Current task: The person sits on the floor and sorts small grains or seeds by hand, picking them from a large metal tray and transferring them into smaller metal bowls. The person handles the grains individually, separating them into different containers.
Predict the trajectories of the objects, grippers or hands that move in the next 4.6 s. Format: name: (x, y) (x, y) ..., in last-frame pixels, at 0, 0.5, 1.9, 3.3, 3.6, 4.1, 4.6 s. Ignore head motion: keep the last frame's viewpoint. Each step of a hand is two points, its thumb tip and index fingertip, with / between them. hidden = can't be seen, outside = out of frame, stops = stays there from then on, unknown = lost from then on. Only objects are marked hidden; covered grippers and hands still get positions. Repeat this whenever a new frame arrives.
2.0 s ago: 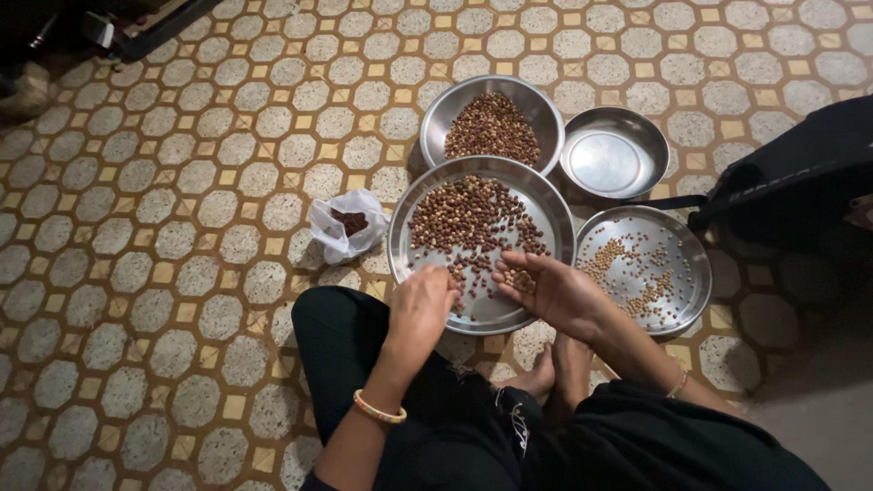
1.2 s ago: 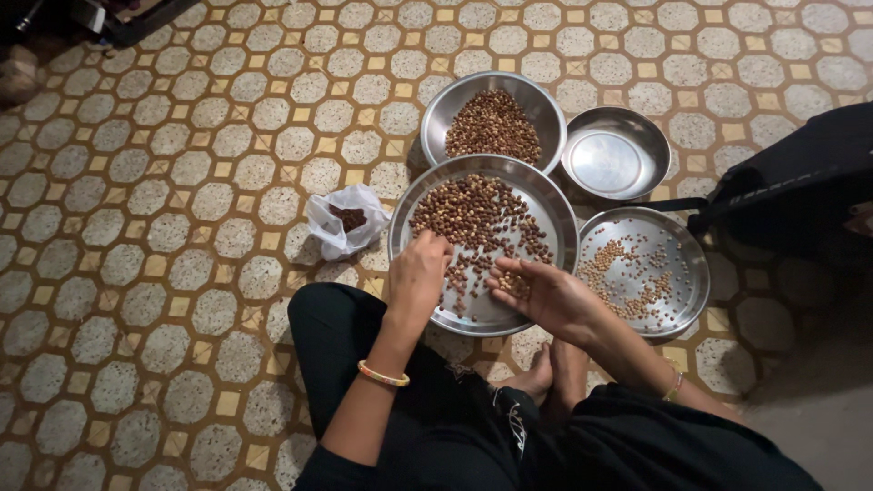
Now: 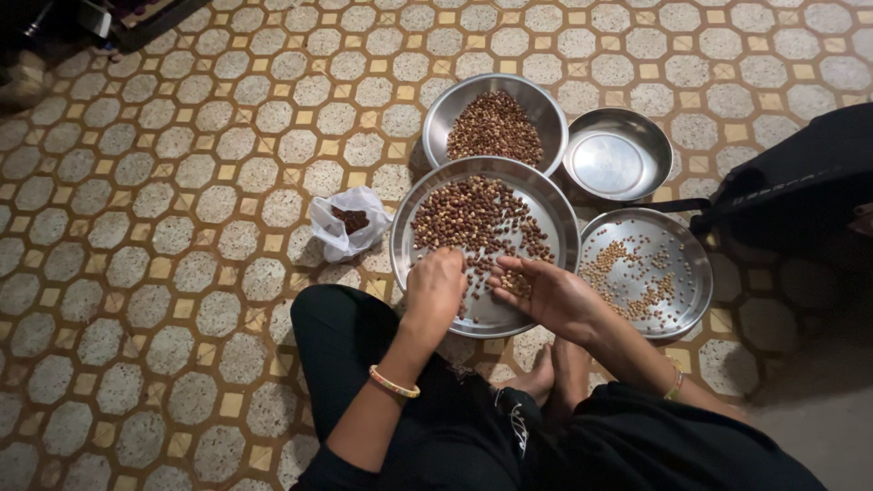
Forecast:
left hand: (458, 273)/(456, 269) (450, 260)/(449, 253) (462, 304)/(457, 300) (442, 283)/(435, 277) (445, 285)/(440, 279) (454, 292)/(449, 289) (460, 278)/(455, 271)

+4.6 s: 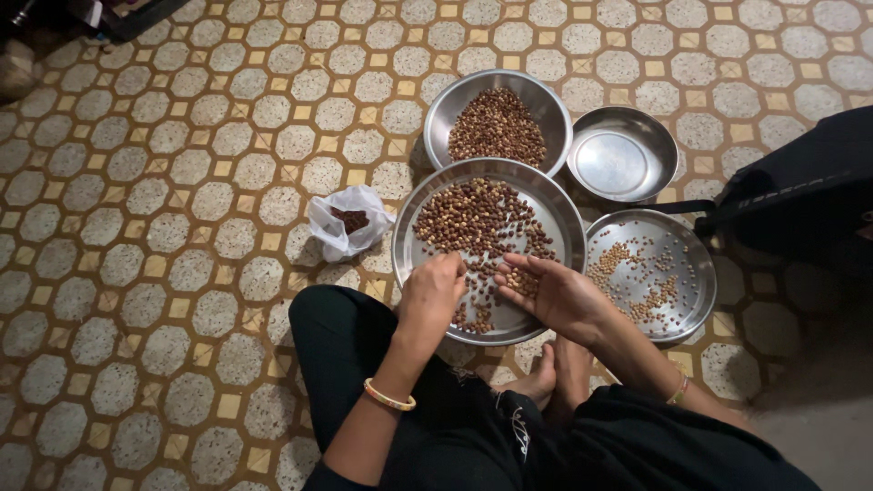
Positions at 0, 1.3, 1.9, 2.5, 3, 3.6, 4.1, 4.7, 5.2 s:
left hand: (463, 279)/(457, 271) (450, 247)/(446, 243) (437, 238)/(430, 236) (444, 270)/(432, 269) (438, 253)/(433, 251) (475, 265)/(471, 261) (420, 240)/(419, 224) (432, 251)/(428, 246) (433, 253)/(426, 246)

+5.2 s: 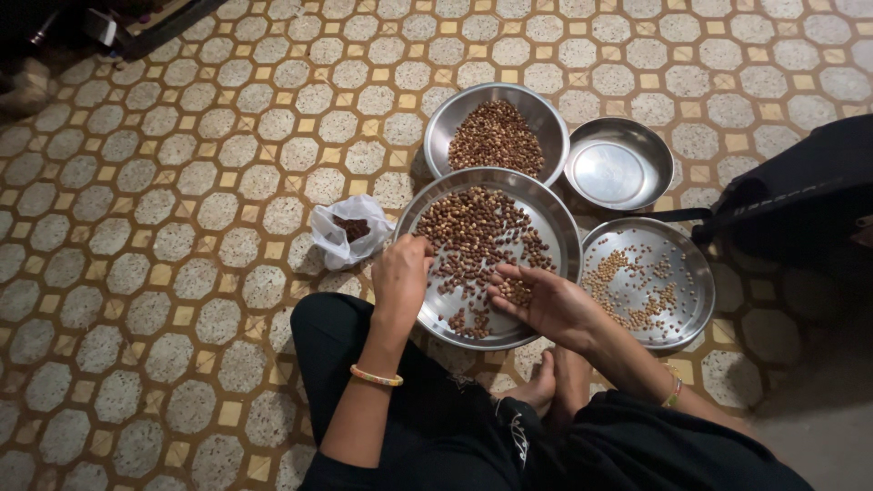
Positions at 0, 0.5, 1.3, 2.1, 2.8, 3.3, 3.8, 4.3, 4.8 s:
handful of pale seeds: (514, 291) (515, 290) (515, 290) (512, 287) (646, 232) hidden hidden hidden hidden
left hand: (432, 260)/(426, 253) (430, 255)/(420, 254) (430, 247)/(423, 244) (464, 267)/(459, 263) (496, 267)/(492, 262) (500, 270)/(507, 261) (521, 297)/(512, 289) (523, 262)/(524, 266) (534, 273)/(529, 260)
right hand: (522, 263)/(496, 270) (523, 264)/(497, 271) (524, 263)/(498, 270) (527, 260)/(499, 270) (662, 216)/(644, 213) (650, 206)/(634, 190) (597, 246)/(571, 233) (595, 263)/(568, 253) (597, 274)/(566, 266)

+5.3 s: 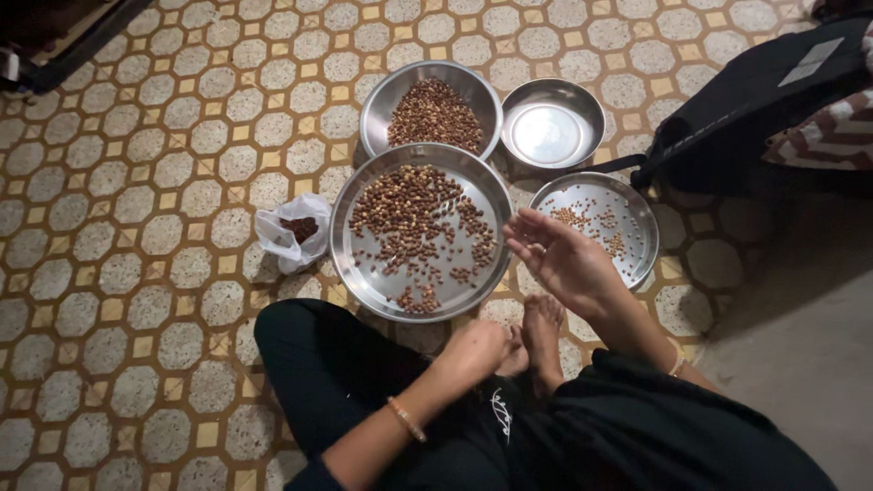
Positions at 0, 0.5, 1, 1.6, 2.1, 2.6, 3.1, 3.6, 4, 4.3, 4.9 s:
left hand: (520, 345)/(507, 338) (508, 324)/(509, 354) (504, 339)/(510, 321) (505, 311)/(515, 295) (514, 329)/(492, 316) (528, 311)/(523, 292) (472, 223)/(467, 218) (450, 209)/(443, 201) (461, 207)/(457, 202) (463, 208)/(455, 205) (494, 203)/(490, 195)
right hand: (545, 216)/(516, 216) (549, 218)/(523, 220) (547, 222)/(522, 224) (544, 220)/(520, 222) (549, 219)/(524, 220) (553, 217)/(528, 217) (576, 211)/(545, 207) (565, 215)/(536, 212) (566, 215)/(538, 214) (566, 215)/(540, 214) (550, 219)/(516, 228)

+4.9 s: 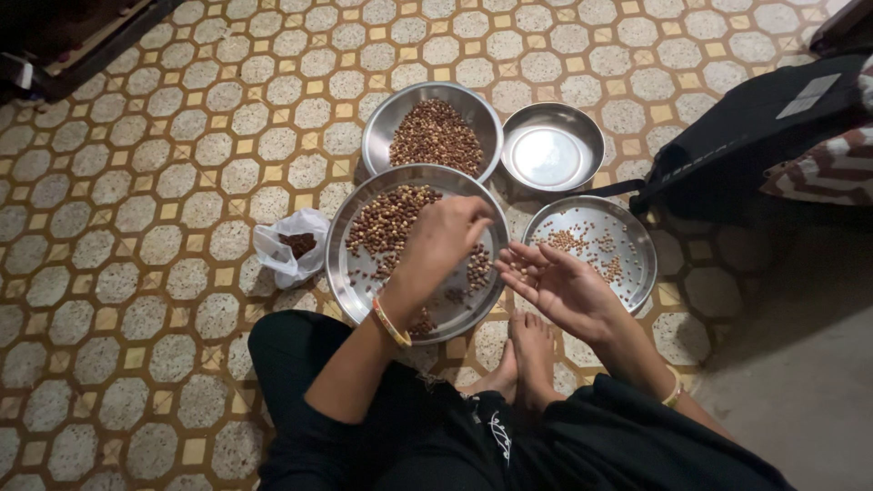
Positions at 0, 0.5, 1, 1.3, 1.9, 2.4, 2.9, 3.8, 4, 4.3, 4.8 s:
left hand: (489, 224)/(485, 215) (464, 226)/(455, 222) (468, 225)/(461, 217) (465, 223)/(459, 220) (482, 232)/(482, 221) (494, 229)/(502, 221) (513, 247)/(518, 238) (481, 242)/(492, 228) (442, 233)/(442, 225) (421, 243)/(416, 239) (432, 242)/(420, 239)

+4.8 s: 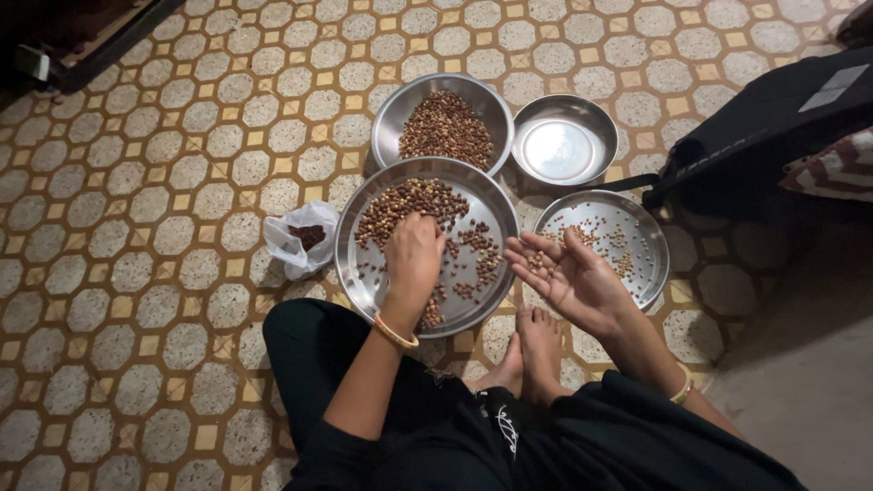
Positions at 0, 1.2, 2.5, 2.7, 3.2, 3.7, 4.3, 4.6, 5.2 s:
left hand: (444, 237)/(432, 233) (463, 244)/(456, 239) (472, 248)/(464, 242) (472, 254)/(464, 249) (497, 244)/(491, 238) (479, 258)/(472, 257) (495, 247)/(494, 241) (490, 253)/(487, 247) (487, 257)/(474, 251)
right hand: (572, 228)/(519, 238) (558, 234)/(519, 239) (553, 238)/(518, 246) (553, 238)/(518, 244) (546, 240)/(510, 249) (551, 237)/(516, 246) stops

